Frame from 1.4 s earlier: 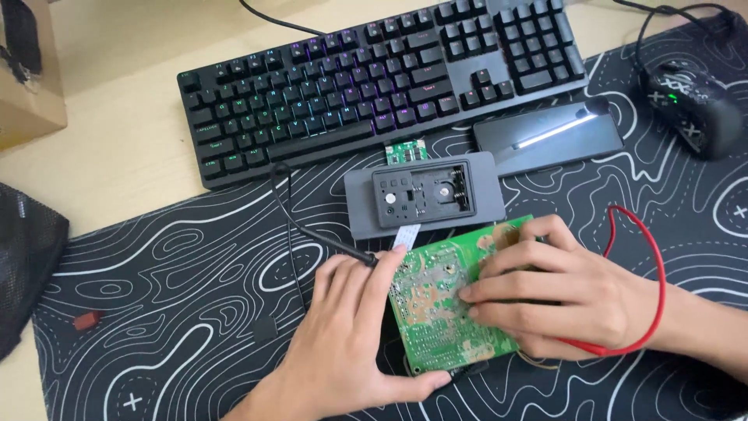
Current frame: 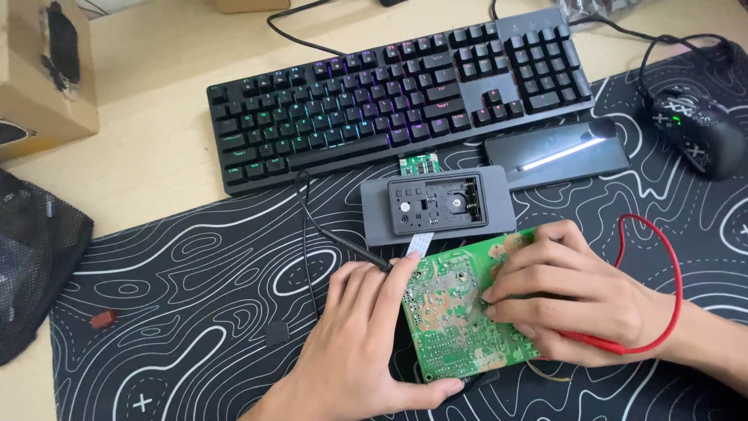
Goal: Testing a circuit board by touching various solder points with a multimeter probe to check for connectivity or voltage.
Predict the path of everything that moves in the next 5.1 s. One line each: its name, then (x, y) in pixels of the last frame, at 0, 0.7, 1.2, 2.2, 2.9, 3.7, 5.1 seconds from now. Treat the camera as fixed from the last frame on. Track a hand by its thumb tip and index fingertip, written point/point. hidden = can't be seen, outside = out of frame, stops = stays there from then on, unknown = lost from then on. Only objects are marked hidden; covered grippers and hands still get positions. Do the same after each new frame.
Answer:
red multimeter probe: (573, 336) (573, 337) (573, 337) (573, 335) (572, 335) (565, 368) (558, 378)
right hand: (523, 325)/(491, 319) (524, 326)/(493, 320) (524, 325)/(492, 320) (521, 327)/(493, 319) (518, 323)/(492, 318) (512, 356)/(485, 344) (501, 377)/(481, 362)

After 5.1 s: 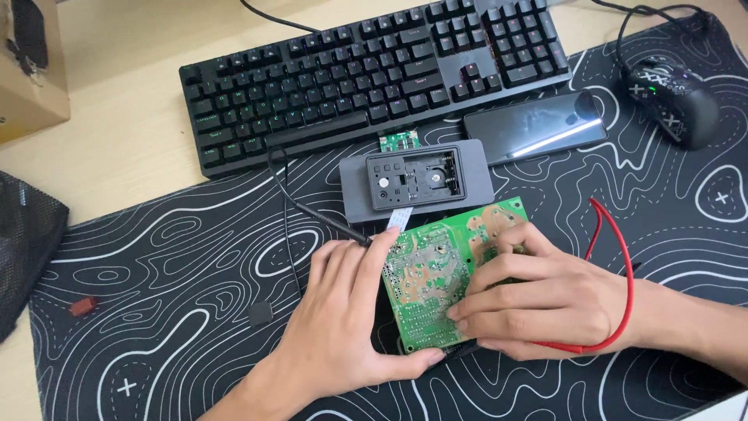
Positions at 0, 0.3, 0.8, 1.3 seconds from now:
red multimeter probe: (532, 340) (528, 340) (519, 333) (502, 330)
right hand: (478, 343)/(459, 329) (478, 346)/(461, 329) (482, 342)/(477, 333) (482, 340)/(460, 325)

